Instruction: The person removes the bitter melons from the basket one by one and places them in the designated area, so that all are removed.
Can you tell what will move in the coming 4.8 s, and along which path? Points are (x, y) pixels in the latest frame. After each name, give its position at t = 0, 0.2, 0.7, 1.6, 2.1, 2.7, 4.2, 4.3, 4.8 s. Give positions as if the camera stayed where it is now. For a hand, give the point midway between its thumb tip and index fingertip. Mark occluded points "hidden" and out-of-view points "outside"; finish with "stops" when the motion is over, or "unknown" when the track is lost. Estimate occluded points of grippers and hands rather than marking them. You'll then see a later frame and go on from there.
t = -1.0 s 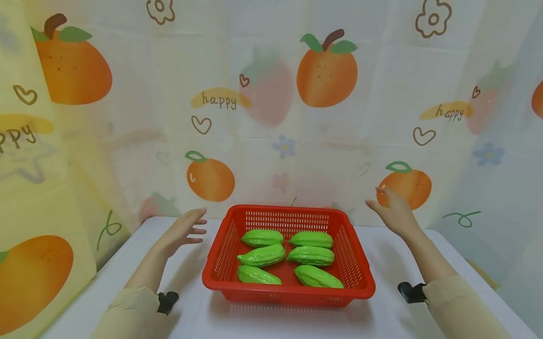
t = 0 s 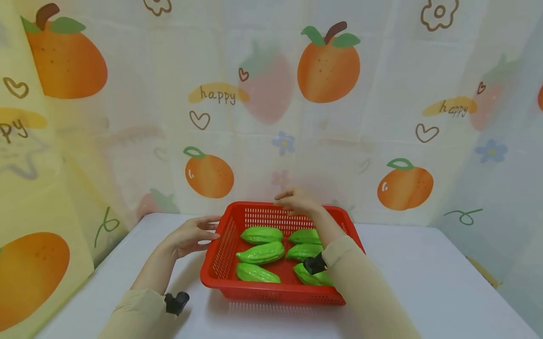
green bitter melon: (262, 234) (262, 234) (262, 234) (262, 234) (262, 236) (262, 235) (299, 208) (302, 206) (323, 200)
right hand: (270, 200) (266, 207) (263, 219) (264, 231) (265, 234) (264, 231) (298, 206) (302, 204) (325, 199)

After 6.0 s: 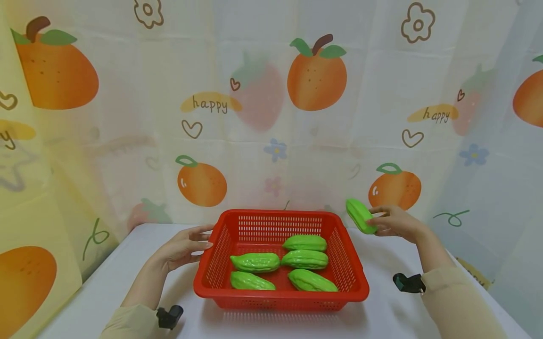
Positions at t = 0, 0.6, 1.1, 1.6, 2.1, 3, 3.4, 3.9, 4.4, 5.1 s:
green bitter melon: (361, 217) (372, 234) (371, 244) stops
right hand: (361, 217) (371, 235) (370, 243) (371, 245) (371, 246) (380, 228) (377, 210) (352, 190) (324, 187) (286, 192)

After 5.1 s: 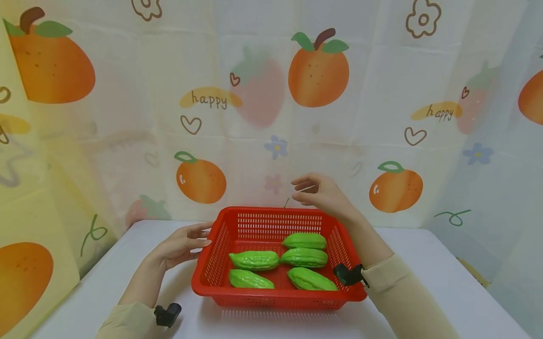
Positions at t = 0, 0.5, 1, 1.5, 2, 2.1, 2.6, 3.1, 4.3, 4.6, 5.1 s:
green bitter melon: (255, 260) (255, 260) (255, 260) (255, 260) (255, 260) (255, 260) (255, 260) (256, 260) (253, 254) (253, 247) (257, 234)
right hand: (286, 190) (269, 195) (260, 214) (257, 236) (258, 248) (258, 250) (261, 257) (262, 258) (258, 252) (255, 248) (259, 237)

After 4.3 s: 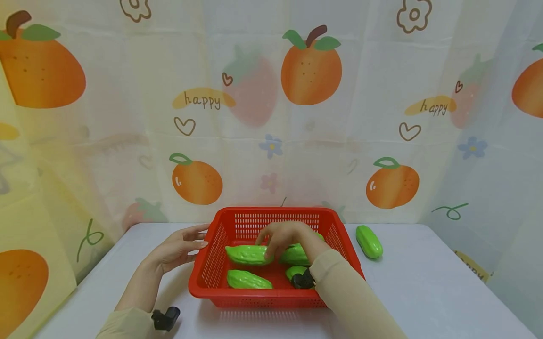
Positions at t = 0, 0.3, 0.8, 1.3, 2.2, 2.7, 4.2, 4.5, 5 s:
green bitter melon: (250, 254) (250, 247) (254, 234) (265, 222) (291, 205) (312, 202) (358, 212) (366, 214) (379, 222)
right hand: (255, 252) (252, 248) (256, 237) (267, 223) (293, 208) (313, 205) (360, 216) (367, 219) (379, 227)

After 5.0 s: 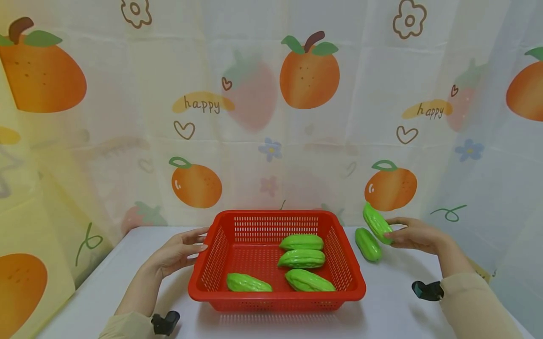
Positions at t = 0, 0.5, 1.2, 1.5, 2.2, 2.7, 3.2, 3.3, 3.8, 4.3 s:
green bitter melon: (378, 224) (388, 233) (392, 243) stops
right hand: (378, 229) (388, 237) (392, 247) (392, 249) (393, 249) (395, 249) (399, 246) (401, 244) (399, 230) (380, 219)

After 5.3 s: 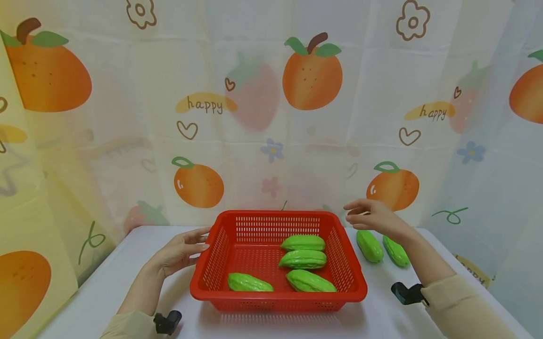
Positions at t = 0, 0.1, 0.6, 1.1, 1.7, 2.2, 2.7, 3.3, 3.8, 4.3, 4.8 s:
green bitter melon: (249, 283) (249, 283) (249, 283) (249, 283) (249, 283) (249, 283) (249, 283) (249, 284) (251, 281) (252, 276) (257, 264)
right hand: (340, 214) (335, 215) (308, 229) (284, 252) (264, 268) (256, 276) (257, 285) (258, 287) (258, 284) (258, 278) (263, 267)

